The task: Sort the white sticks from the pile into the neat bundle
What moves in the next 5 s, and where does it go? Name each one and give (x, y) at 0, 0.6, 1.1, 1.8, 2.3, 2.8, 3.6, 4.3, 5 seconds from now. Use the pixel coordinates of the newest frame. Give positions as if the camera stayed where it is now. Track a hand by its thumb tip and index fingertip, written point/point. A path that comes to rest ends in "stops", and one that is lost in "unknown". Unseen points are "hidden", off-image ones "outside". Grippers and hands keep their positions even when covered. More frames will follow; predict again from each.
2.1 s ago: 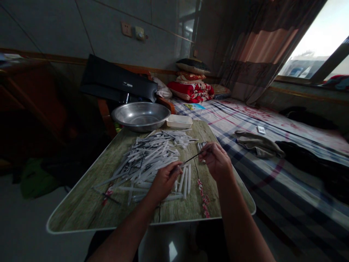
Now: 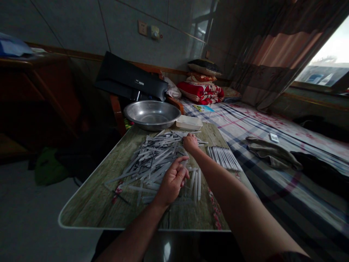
white pen barrel: (181, 165) (181, 165) (186, 165) (188, 167) (190, 170) stops
left hand: (187, 167)/(188, 159) (187, 168)/(186, 158) (189, 169)/(188, 160) (189, 171)/(190, 166) (189, 172)/(192, 168) (189, 174)/(193, 169) (190, 173)/(194, 170) (191, 175)/(197, 170) (191, 174)/(195, 174)
right hand: (185, 141)/(183, 141) (188, 143)/(187, 141) (194, 162)/(196, 158) (194, 166)/(192, 162) (195, 167)/(192, 165) (196, 168)/(196, 171) (196, 164)/(196, 173) (193, 164)/(198, 178) (193, 168)/(195, 175)

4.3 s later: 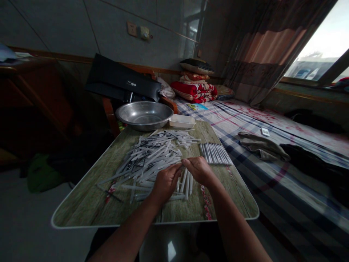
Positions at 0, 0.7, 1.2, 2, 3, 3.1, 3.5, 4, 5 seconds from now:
right hand: (182, 160)/(188, 173) (183, 164)/(185, 170) (185, 164)/(183, 165) (185, 164)/(190, 173) (186, 164)/(190, 173) (186, 164)/(190, 173) (185, 162)/(187, 173) (186, 160)/(187, 160) (172, 149)/(169, 149)

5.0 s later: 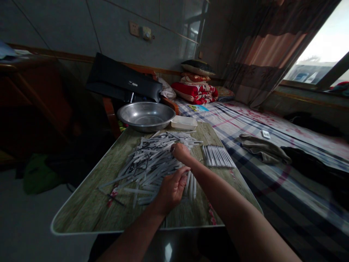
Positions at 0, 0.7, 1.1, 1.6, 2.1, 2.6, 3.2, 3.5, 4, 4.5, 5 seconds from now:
white pen barrel: (184, 172) (184, 171) (185, 170) (184, 167) (185, 170) (187, 170) (187, 171) (187, 170) (188, 171) (168, 176) (169, 175)
left hand: (186, 177)/(191, 170) (185, 177)/(190, 169) (184, 175)/(188, 167) (183, 172)/(186, 168) (184, 173)/(187, 167) (186, 175)/(190, 170) (186, 175)/(190, 170) (187, 175)/(189, 170) (187, 176)/(191, 170) (163, 160)/(166, 159) (160, 160)/(161, 159)
right hand: (174, 151)/(171, 151) (174, 150)/(172, 149) (184, 152)/(183, 149) (189, 166)/(188, 162) (190, 168)/(188, 167) (192, 165)/(192, 171) (192, 171)/(191, 170) (190, 166)/(195, 177) (190, 169)/(191, 174) (195, 164)/(190, 165) (191, 182)/(182, 176)

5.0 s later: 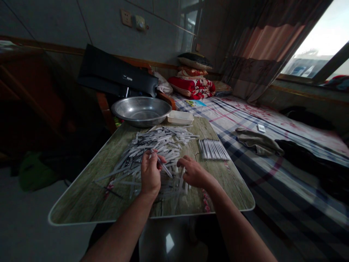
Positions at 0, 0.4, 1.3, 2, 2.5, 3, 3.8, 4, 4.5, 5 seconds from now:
white pen barrel: (164, 167) (164, 168) (165, 168) (165, 165) (165, 165) (170, 158) (170, 155) (170, 157) (172, 158) (183, 155)
left hand: (155, 153)/(157, 153) (156, 152)/(157, 153) (156, 153)/(158, 153) (158, 153)/(157, 152) (158, 153)/(158, 152) (165, 154)/(162, 154) (165, 152)/(161, 153) (165, 152)/(165, 154) (170, 154)/(167, 156) (171, 155)/(169, 152)
right hand: (187, 173)/(177, 168) (184, 180)/(176, 181) (188, 200)/(184, 194) (186, 160)/(179, 152) (179, 155)/(179, 155) (192, 156)/(189, 153) (186, 157)/(183, 155) (182, 163)/(180, 166) (184, 165)/(182, 170) (193, 159)/(192, 163)

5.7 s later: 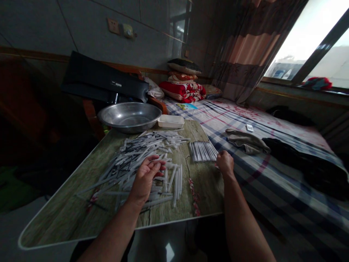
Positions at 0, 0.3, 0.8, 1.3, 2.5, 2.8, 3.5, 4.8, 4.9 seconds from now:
left hand: (161, 163)/(159, 158) (162, 163)/(159, 159) (162, 163)/(159, 159) (162, 163)/(159, 159) (160, 163)/(158, 159) (156, 162)/(153, 158) (156, 160)/(153, 158) (152, 159)/(150, 160) (151, 159)/(150, 160)
right hand: (219, 155)/(218, 155) (219, 157)/(218, 157) (220, 157)/(220, 157) (220, 157)/(220, 158) (225, 148)/(223, 148) (194, 156)/(193, 158) (176, 163)/(176, 163) (191, 167)/(190, 164) (195, 162)/(195, 159)

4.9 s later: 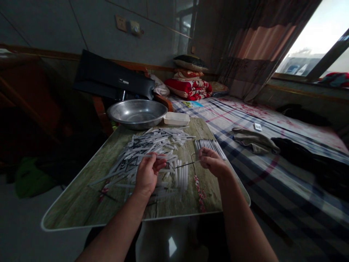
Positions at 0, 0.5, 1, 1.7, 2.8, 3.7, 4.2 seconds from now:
white pen barrel: (155, 156) (157, 157) (158, 157) (167, 166) (156, 157) (164, 157) (163, 157)
thin black pen refill: (186, 164) (182, 157) (176, 156) hidden hidden hidden hidden
left hand: (157, 154)/(156, 155) (156, 154)/(156, 155) (158, 155)/(158, 155) (167, 161)/(169, 163) (151, 156)/(152, 154) (160, 155)/(160, 155) (161, 155)/(161, 155)
right hand: (201, 159)/(201, 157) (199, 155)/(201, 153) (193, 156)/(195, 154) (174, 175)/(175, 167) (165, 153)/(165, 150) (175, 162)/(176, 159) (178, 162)/(178, 160)

